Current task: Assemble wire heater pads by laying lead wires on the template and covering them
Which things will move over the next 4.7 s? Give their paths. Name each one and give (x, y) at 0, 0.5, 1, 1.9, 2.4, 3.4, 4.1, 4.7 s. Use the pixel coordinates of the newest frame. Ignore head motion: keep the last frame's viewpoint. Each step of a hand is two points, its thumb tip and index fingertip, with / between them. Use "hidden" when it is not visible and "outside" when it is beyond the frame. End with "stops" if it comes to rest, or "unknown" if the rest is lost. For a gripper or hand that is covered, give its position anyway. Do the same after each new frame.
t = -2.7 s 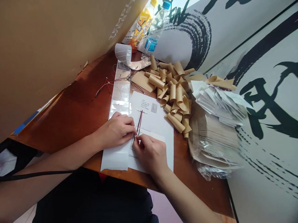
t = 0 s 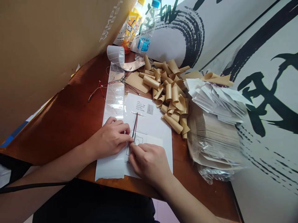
white folding heater pad: (148, 140) (148, 140) (148, 140) (148, 140) (148, 140) (143, 149) (133, 146) (133, 145)
left hand: (127, 137)/(132, 141) (125, 137)/(132, 141) (125, 136)/(132, 140) (125, 138)/(130, 145) (129, 141)/(132, 145) (122, 132)/(131, 137) (128, 137)/(134, 126) (129, 150)/(135, 128)
right hand: (134, 150)/(134, 153) (134, 150)/(131, 147) (137, 148)/(135, 152) (137, 149)/(135, 154) (159, 129)/(154, 132) (154, 130)/(149, 130) (129, 161)/(132, 129) (129, 157)/(130, 133)

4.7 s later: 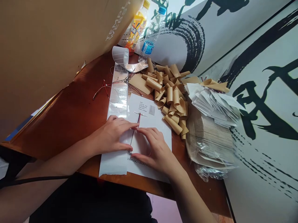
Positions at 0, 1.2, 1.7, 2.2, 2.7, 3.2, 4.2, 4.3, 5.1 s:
left hand: (132, 147)/(139, 126) (135, 149)/(137, 136) (141, 147)/(144, 142) (139, 148)/(145, 141) (138, 149)/(144, 142) (143, 120)/(145, 116) (142, 133)/(144, 128) (141, 132)/(143, 128) (143, 131)/(144, 128)
right hand: (132, 154)/(134, 131) (139, 140)/(147, 134) (148, 134)/(152, 136) (148, 133)/(154, 137) (143, 138)/(155, 139) (140, 138)/(152, 137) (141, 137)/(146, 133) (142, 136)/(145, 133) (144, 133)/(146, 135)

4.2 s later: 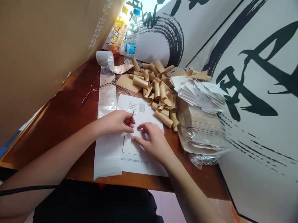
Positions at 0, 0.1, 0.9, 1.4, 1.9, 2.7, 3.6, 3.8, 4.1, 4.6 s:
red and black lead wires: (131, 118) (131, 119) (132, 118) (131, 121) (137, 124) (131, 109) (136, 103) (136, 103) (136, 104) (132, 103)
white folding heater pad: (132, 143) (132, 143) (132, 143) (132, 143) (134, 144) (141, 133) (142, 127) stops
left hand: (133, 132)/(134, 127) (131, 132)/(133, 128) (133, 131)/(134, 127) (130, 143)/(131, 133) (131, 145)/(126, 142) (137, 139)/(136, 137) (144, 129)/(136, 130) (142, 127)/(134, 130) (144, 127)/(138, 128) (144, 115)/(136, 126)
right hand: (132, 137)/(137, 132) (134, 136)/(136, 132) (135, 132)/(137, 134) (136, 133)/(137, 136) (138, 134)/(141, 138) (140, 133)/(141, 131) (139, 129)/(139, 128) (140, 130)/(140, 128) (138, 130)/(137, 132) (136, 133)/(137, 133)

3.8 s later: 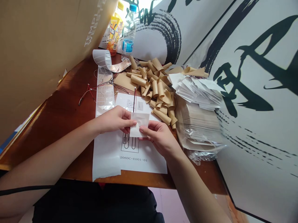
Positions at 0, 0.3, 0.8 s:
left hand: (140, 126)/(132, 128) (143, 125)/(136, 126) (142, 113)/(134, 124)

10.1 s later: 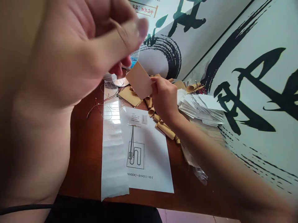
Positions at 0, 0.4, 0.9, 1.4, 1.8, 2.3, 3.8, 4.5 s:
pad sheet with tan backing paper: (140, 81) (148, 110) (154, 128) (148, 141) (158, 148) (146, 158) stops
right hand: (154, 87)/(148, 83) (168, 110)/(167, 112) (157, 124)/(157, 117) (148, 136)/(153, 130) (153, 139)/(160, 141) (143, 148)/(154, 150) stops

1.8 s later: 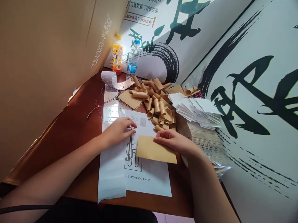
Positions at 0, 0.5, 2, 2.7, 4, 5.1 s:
pad sheet with tan backing paper: (156, 150) (144, 160) (144, 159) (143, 160) (142, 161) (143, 157)
left hand: (135, 130)/(137, 129) (133, 131)/(134, 133) (131, 136)/(133, 138) (133, 152)/(134, 140) (130, 173)/(132, 160) (128, 154)/(131, 152)
right hand: (150, 140)/(158, 143) (141, 150)/(152, 152) (141, 149)/(151, 153) (141, 150)/(152, 153) (146, 164)/(151, 160) (131, 165)/(132, 169)

